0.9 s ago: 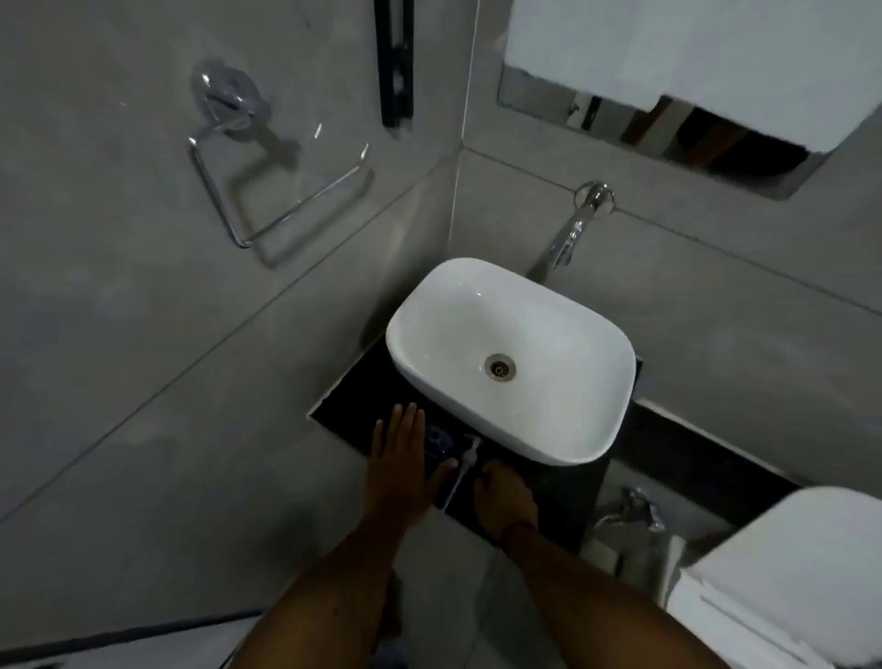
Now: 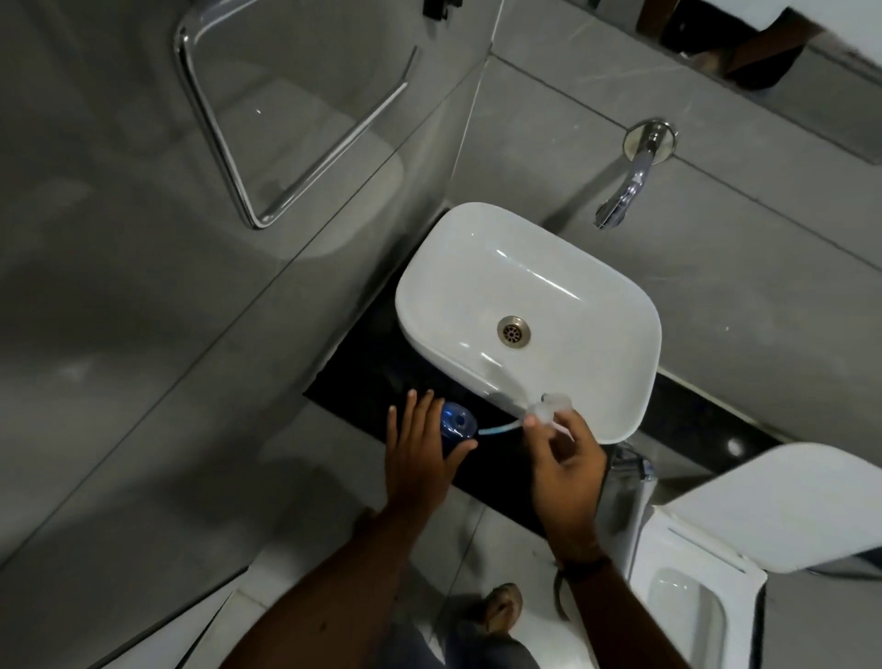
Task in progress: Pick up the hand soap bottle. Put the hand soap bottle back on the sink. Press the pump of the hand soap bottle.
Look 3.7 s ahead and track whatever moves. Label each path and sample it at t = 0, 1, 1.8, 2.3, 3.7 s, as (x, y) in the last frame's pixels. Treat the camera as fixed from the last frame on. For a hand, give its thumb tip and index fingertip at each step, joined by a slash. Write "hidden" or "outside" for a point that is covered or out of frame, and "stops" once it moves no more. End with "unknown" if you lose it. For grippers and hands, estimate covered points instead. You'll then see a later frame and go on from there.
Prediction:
white soap pump with tube: (546, 412) (465, 416) (464, 419) (462, 421) (457, 412)
left hand: (473, 438)/(438, 403) (453, 431)/(435, 404) (455, 431)/(437, 405) (452, 441)/(436, 405) (463, 432)/(433, 406)
right hand: (529, 422)/(533, 428) (450, 437)/(472, 435) (444, 426)/(459, 407) (447, 449)/(470, 394) (472, 425)/(460, 417)

